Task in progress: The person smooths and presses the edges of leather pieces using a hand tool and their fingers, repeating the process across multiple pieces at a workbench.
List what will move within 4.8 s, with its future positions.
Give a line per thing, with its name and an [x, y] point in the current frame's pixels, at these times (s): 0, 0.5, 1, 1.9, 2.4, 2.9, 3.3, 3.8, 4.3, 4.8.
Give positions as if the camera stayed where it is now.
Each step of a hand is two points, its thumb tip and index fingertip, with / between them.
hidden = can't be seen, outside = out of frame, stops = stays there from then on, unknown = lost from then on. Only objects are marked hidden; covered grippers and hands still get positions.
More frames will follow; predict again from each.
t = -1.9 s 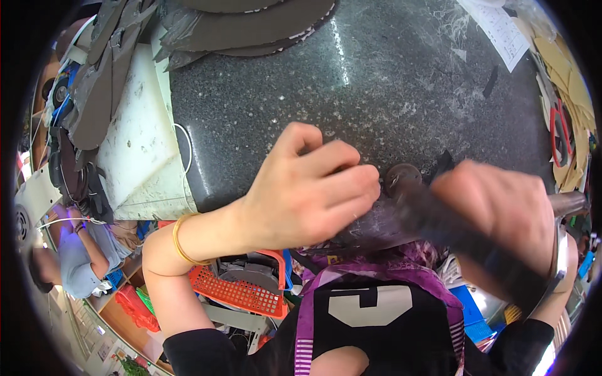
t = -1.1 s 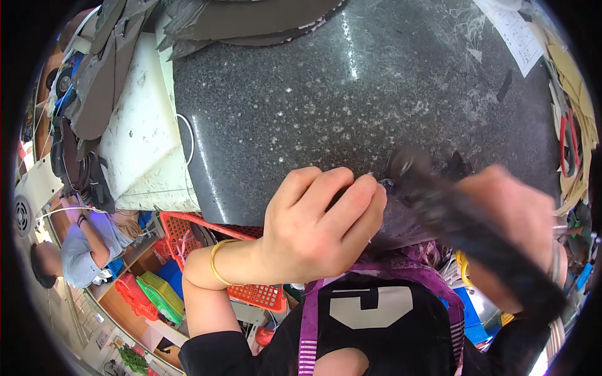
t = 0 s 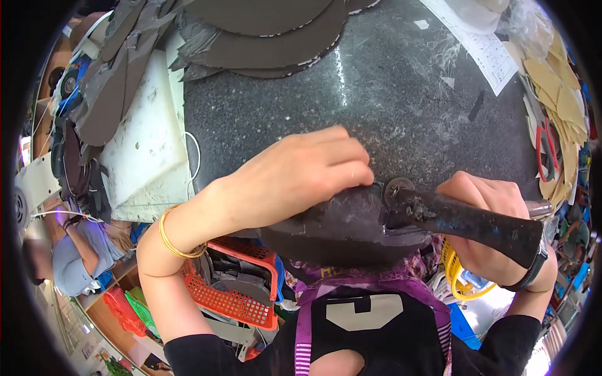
metal cobbler's hammer: [466, 219] [462, 201] [444, 218] [427, 177] [424, 167] [406, 217] [404, 236] [397, 215] [382, 189] [460, 91]
dark brown leather shoe upper: [348, 230] [351, 224] [343, 228] [338, 223] [347, 221] [345, 232] [346, 236] [356, 240] [366, 229] [293, 43]
left hand: [343, 190]/[362, 174] [326, 197]/[347, 184] [311, 198]/[316, 183] [303, 204]/[319, 182] [303, 206]/[316, 190] [300, 211]/[309, 188] [304, 216]/[310, 196] [313, 224]/[308, 214] [318, 232]/[321, 206] [139, 16]/[143, 12]
right hand: [444, 222]/[446, 206] [436, 216]/[440, 189] [411, 209]/[418, 187] [405, 195]/[409, 173] [401, 180]/[404, 159] [365, 218]/[387, 189] [375, 214]/[387, 190] [351, 214]/[371, 187] [369, 192]/[364, 169] [441, 103]/[437, 87]

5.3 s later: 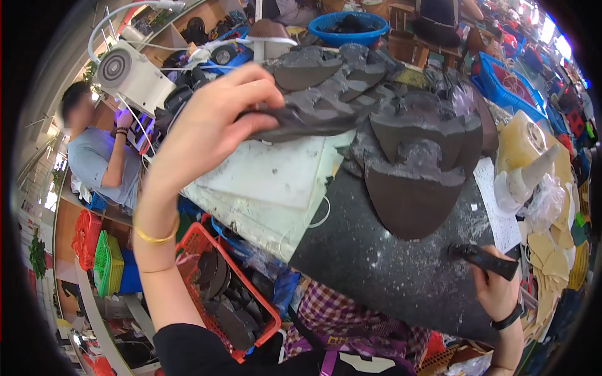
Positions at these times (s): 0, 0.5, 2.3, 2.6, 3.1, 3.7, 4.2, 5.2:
metal cobbler's hammer: [483, 260] [479, 266] [455, 311] [454, 318] [455, 308] [455, 302] [463, 320] [454, 305]
dark brown leather shoe upper: [301, 118] [433, 320] [405, 303] [400, 305] [398, 301] stops
left hand: [272, 126]/[275, 107] [406, 289]/[415, 285] [398, 282]/[407, 279] [393, 286]/[405, 279] [387, 288]/[397, 281] [383, 292]/[390, 282] [400, 283]/[415, 279] [378, 283]/[394, 274]
right hand: [480, 265]/[481, 258] [435, 306]/[446, 261] [440, 314]/[443, 303] [440, 312]/[443, 302] [435, 306]/[446, 299] [431, 299]/[442, 288] [449, 319]/[455, 308] [430, 299]/[443, 292]

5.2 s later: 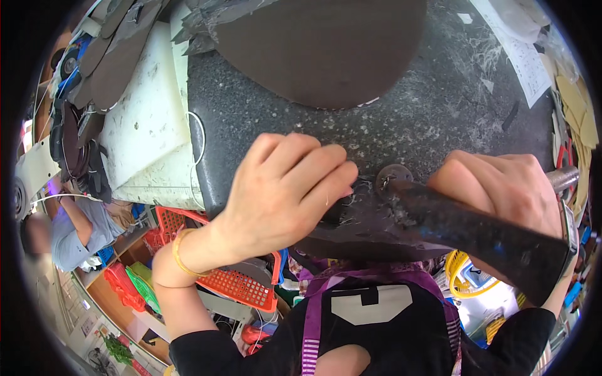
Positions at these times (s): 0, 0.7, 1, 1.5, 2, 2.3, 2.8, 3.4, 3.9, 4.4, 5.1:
metal cobbler's hammer: [475, 232] [483, 227] [481, 200] [466, 193] [463, 221] [462, 242] [444, 240] [438, 219] [447, 60] [447, 63] [541, 124]
dark brown leather shoe upper: [367, 230] [396, 237] [378, 230] [377, 220] [369, 232] [373, 237] [382, 245] [396, 234] [302, 5] stops
dark brown leather shoe upper: hidden hidden hidden hidden hidden hidden hidden hidden [105, 10] outside [375, 325]
left hand: [333, 198]/[350, 177] [342, 193]/[363, 172] [329, 205]/[349, 184] [329, 213]/[340, 190] [339, 203]/[346, 177] [333, 213]/[339, 196] [339, 218]/[339, 207] [353, 238]/[362, 208] outside outside [352, 256]/[356, 242]
right hand: [427, 225]/[449, 201] [440, 221]/[459, 208] [448, 204]/[459, 188] [438, 188]/[451, 174] [415, 213]/[436, 195] [425, 218]/[438, 203] [400, 214]/[420, 192] [425, 215]/[424, 186] [439, 77]/[438, 69] [428, 78]/[443, 67] [498, 154]/[493, 130]

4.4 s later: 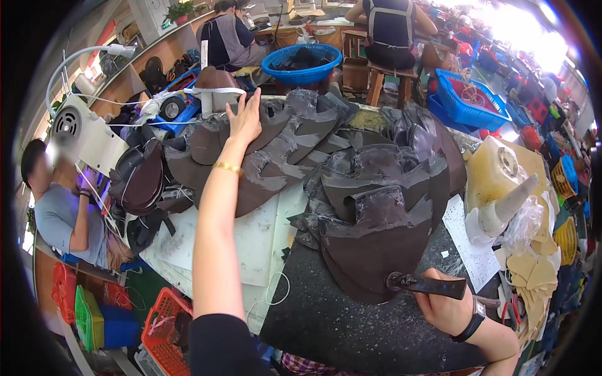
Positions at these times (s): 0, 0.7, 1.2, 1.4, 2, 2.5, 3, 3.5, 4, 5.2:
metal cobbler's hammer: [428, 285] [457, 307] outside outside [417, 370] outside [421, 366] [438, 360] stops
dark brown leather shoe upper: [265, 122] outside outside [362, 374] [364, 372] [361, 373] [373, 374] [367, 364] [370, 363] [390, 367]
left hand: [252, 118]/[257, 95] [360, 372]/[365, 365] [372, 346]/[375, 340] [366, 347]/[369, 341] [356, 351]/[366, 345] [352, 357]/[364, 346] [354, 359]/[360, 349] [369, 344]/[382, 338] [353, 353]/[371, 344] [363, 354]/[377, 346]
right hand: [417, 292]/[425, 288] [438, 322]/[436, 314] outside/[406, 371] outside/[410, 371] [403, 363]/[412, 355] [399, 369]/[408, 361] [400, 366]/[407, 355] [425, 364]/[429, 354] [411, 363]/[422, 352] [417, 360]/[428, 347]

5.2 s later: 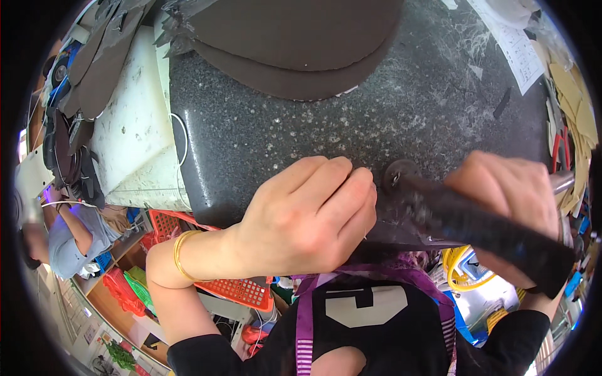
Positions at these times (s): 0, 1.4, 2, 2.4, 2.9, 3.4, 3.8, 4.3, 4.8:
metal cobbler's hammer: [480, 226] [458, 247] [466, 186] [431, 29] [430, 25] [566, 112] [445, 248] [467, 229] [451, 252]
dark brown leather shoe upper: [395, 230] [383, 238] [406, 210] [276, 36] stops
dark brown leather shoe upper: hidden hidden hidden [73, 57] [97, 98] [358, 367] [356, 270] [345, 245] [351, 241]
left hand: [344, 207]/[362, 190] [347, 218]/[348, 210] [366, 218]/[369, 183] outside [93, 82]/[91, 74] [342, 272]/[345, 245] [358, 188]/[357, 169] [337, 186]/[352, 179] [337, 191]/[344, 174]
right hand: [442, 227]/[463, 198] [405, 237]/[435, 212] [453, 190]/[452, 167] [425, 47]/[422, 29] [409, 37]/[419, 29] [523, 135]/[524, 105] [430, 251]/[436, 236] [438, 232]/[442, 217] [416, 222]/[431, 209]

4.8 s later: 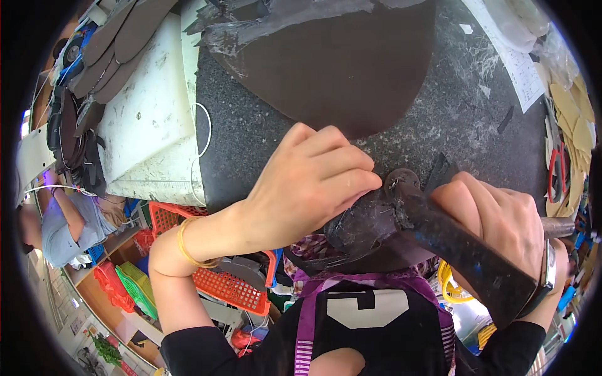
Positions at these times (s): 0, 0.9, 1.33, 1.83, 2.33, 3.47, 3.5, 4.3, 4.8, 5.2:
metal cobbler's hammer: [461, 249] [481, 229] [476, 239] [496, 231] [476, 239] [473, 224] [469, 205] [463, 226] [451, 191] [427, 220]
dark brown leather shoe upper: [376, 235] [409, 233] [383, 236] [414, 230] [389, 224] [368, 223] [365, 223] [367, 229] [364, 224] [359, 237]
left hand: [355, 193]/[364, 177] [352, 220]/[359, 211] [360, 191]/[372, 176] [365, 210]/[388, 196] [339, 213]/[349, 206] [331, 202]/[353, 184] [331, 203]/[354, 187] [342, 202]/[341, 182] [331, 222]/[342, 198] [340, 216]/[337, 210]
right hand: [430, 222]/[444, 210] [434, 217]/[453, 199] [450, 240]/[459, 220] [468, 234]/[479, 218] [434, 222]/[459, 207] [439, 212]/[452, 199] [441, 201]/[451, 187] [422, 218]/[442, 197] [413, 197]/[433, 180] [395, 218]/[419, 196]

